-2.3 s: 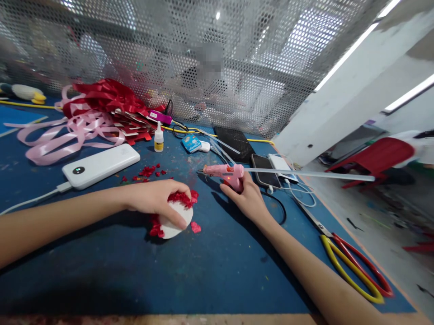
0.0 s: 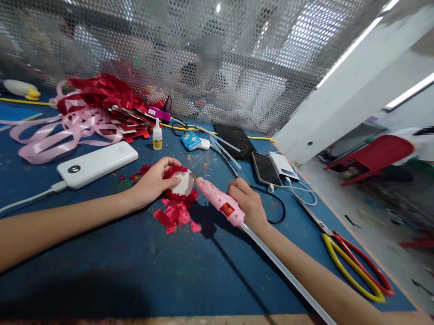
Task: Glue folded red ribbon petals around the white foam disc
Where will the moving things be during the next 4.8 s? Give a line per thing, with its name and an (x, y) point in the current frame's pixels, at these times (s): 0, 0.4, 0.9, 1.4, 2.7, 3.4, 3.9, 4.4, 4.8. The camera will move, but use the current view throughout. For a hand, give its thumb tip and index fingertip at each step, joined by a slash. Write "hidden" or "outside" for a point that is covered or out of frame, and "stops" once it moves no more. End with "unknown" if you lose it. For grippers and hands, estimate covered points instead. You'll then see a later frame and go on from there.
pink hot glue gun: (220, 202) (220, 201) (220, 201) (220, 201) (238, 169) stops
left hand: (182, 179)/(179, 167) (180, 178)/(179, 166) (180, 177)/(178, 164) (179, 175)/(176, 161) (182, 177)/(177, 162) (185, 181)/(177, 167) (186, 183)/(177, 171) (188, 185)/(177, 172) (189, 185)/(178, 174)
right hand: (225, 194)/(230, 206) (224, 194)/(227, 205) (224, 194)/(226, 204) (224, 194)/(229, 206) (230, 176)/(240, 175) (229, 176)/(236, 169) (272, 187)/(264, 170) (294, 183)/(284, 177) (294, 182)/(285, 179)

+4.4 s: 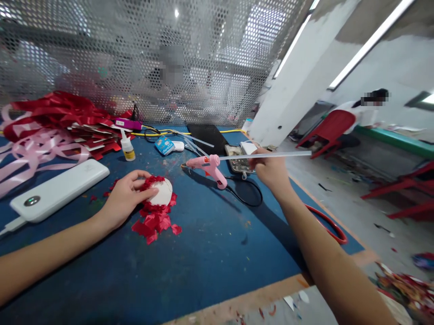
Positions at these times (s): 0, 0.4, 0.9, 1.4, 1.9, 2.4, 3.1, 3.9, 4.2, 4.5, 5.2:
white foam disc with red petal trim: (159, 191) (159, 193) (160, 193) (160, 193) (158, 191) (162, 193) (158, 219) (159, 218) (159, 217) (161, 216) (159, 211)
folded red ribbon petal: hidden hidden hidden hidden hidden hidden (130, 171) (166, 185) (172, 192) (179, 199) (174, 199)
left hand: (161, 189)/(150, 179) (162, 189)/(151, 180) (162, 190)/(151, 179) (162, 189)/(151, 180) (159, 185)/(149, 177) (164, 187)/(155, 180) (159, 217)/(168, 203) (160, 213)/(171, 198) (163, 211)/(171, 196) (166, 208)/(170, 195) (164, 198)/(163, 188)
right hand: (258, 166)/(249, 163) (259, 166)/(252, 164) (255, 166)/(244, 159) (252, 166)/(242, 158) (245, 166)/(245, 165) (237, 166)/(255, 170) (137, 170)/(132, 169) (168, 184)/(170, 186) (188, 198)/(190, 191) (181, 196)/(180, 192) (180, 197)/(175, 197)

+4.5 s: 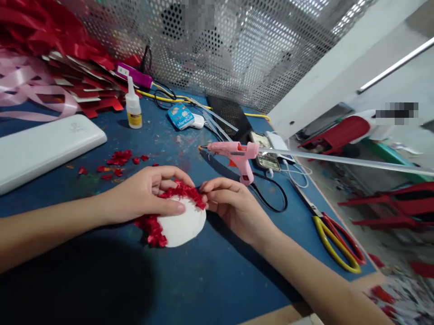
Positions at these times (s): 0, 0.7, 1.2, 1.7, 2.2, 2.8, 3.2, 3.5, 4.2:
white foam disc with red petal trim: (179, 218) (174, 206) (174, 208) (174, 208) (177, 214) (173, 239) (173, 222) (173, 213) (173, 213)
folded red ribbon petal: hidden hidden hidden hidden hidden hidden (194, 150) (211, 200) (196, 207)
left hand: (188, 209)/(192, 189) (183, 192)/(179, 176) (183, 195)/(179, 177) (184, 195)/(180, 178) (185, 205)/(189, 191) (179, 232)/(197, 220) (182, 210)/(191, 198) (185, 195)/(185, 183) (185, 195)/(184, 183)
right hand: (207, 194)/(207, 189) (208, 197)/(203, 198) (205, 198)/(202, 205) (205, 197)/(201, 203) (215, 182)/(212, 176) (143, 151)/(141, 154) (202, 160)/(200, 153) (213, 201)/(209, 202) (207, 208)/(199, 208)

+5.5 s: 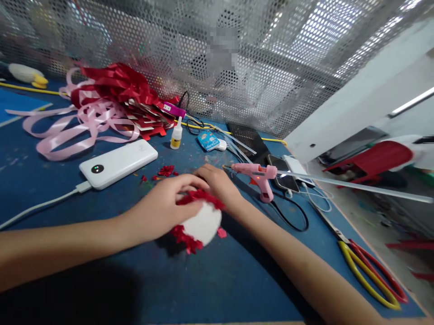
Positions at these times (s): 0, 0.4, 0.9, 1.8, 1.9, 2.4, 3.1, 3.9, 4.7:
white foam disc with red petal trim: (200, 221) (161, 213) (161, 216) (158, 212) (158, 211) (159, 217) (157, 216) (147, 206) (154, 218)
folded red ribbon petal: hidden (192, 194) (174, 200) hidden hidden hidden hidden hidden hidden
folded red ribbon petal: hidden hidden hidden (173, 170) (173, 169) (169, 197) hidden hidden hidden
left hand: (203, 205)/(209, 191) (167, 198)/(167, 185) (168, 203)/(165, 184) (161, 197)/(150, 185) (161, 195)/(150, 182) (163, 203)/(155, 183) (159, 201)/(151, 183) (154, 191)/(144, 174) (164, 199)/(158, 184)
right hand: (195, 178)/(192, 181) (200, 192)/(200, 186) (182, 199)/(184, 202) (179, 170)/(177, 171) (177, 170)/(175, 173) (176, 197)/(171, 198) (181, 183)/(177, 182) (173, 189)/(170, 192) (193, 174)/(190, 175)

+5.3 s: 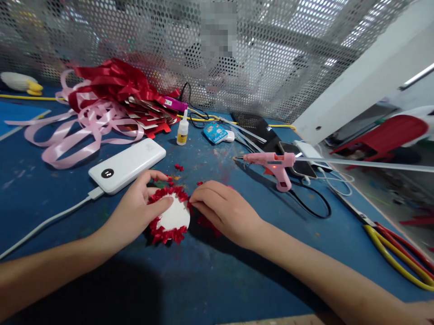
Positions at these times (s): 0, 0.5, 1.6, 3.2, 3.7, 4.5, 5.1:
white foam disc with red petal trim: (172, 214) (172, 217) (171, 215) (179, 212) (174, 203) stops
pink hot glue gun: (274, 162) (274, 162) (274, 162) hidden (241, 239) (235, 237) (236, 240)

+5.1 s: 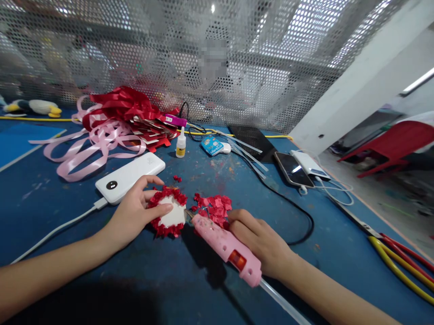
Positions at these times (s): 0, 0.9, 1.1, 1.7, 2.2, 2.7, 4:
pink hot glue gun: (227, 247) (226, 252) (227, 254) (227, 258) (252, 184) (254, 188) (254, 188)
right hand: (234, 231)/(228, 237) (234, 234)/(231, 243) (235, 235)/(230, 245) (235, 237)/(231, 247) (266, 190)/(259, 182) (200, 203)/(204, 206) (210, 216)/(201, 218)

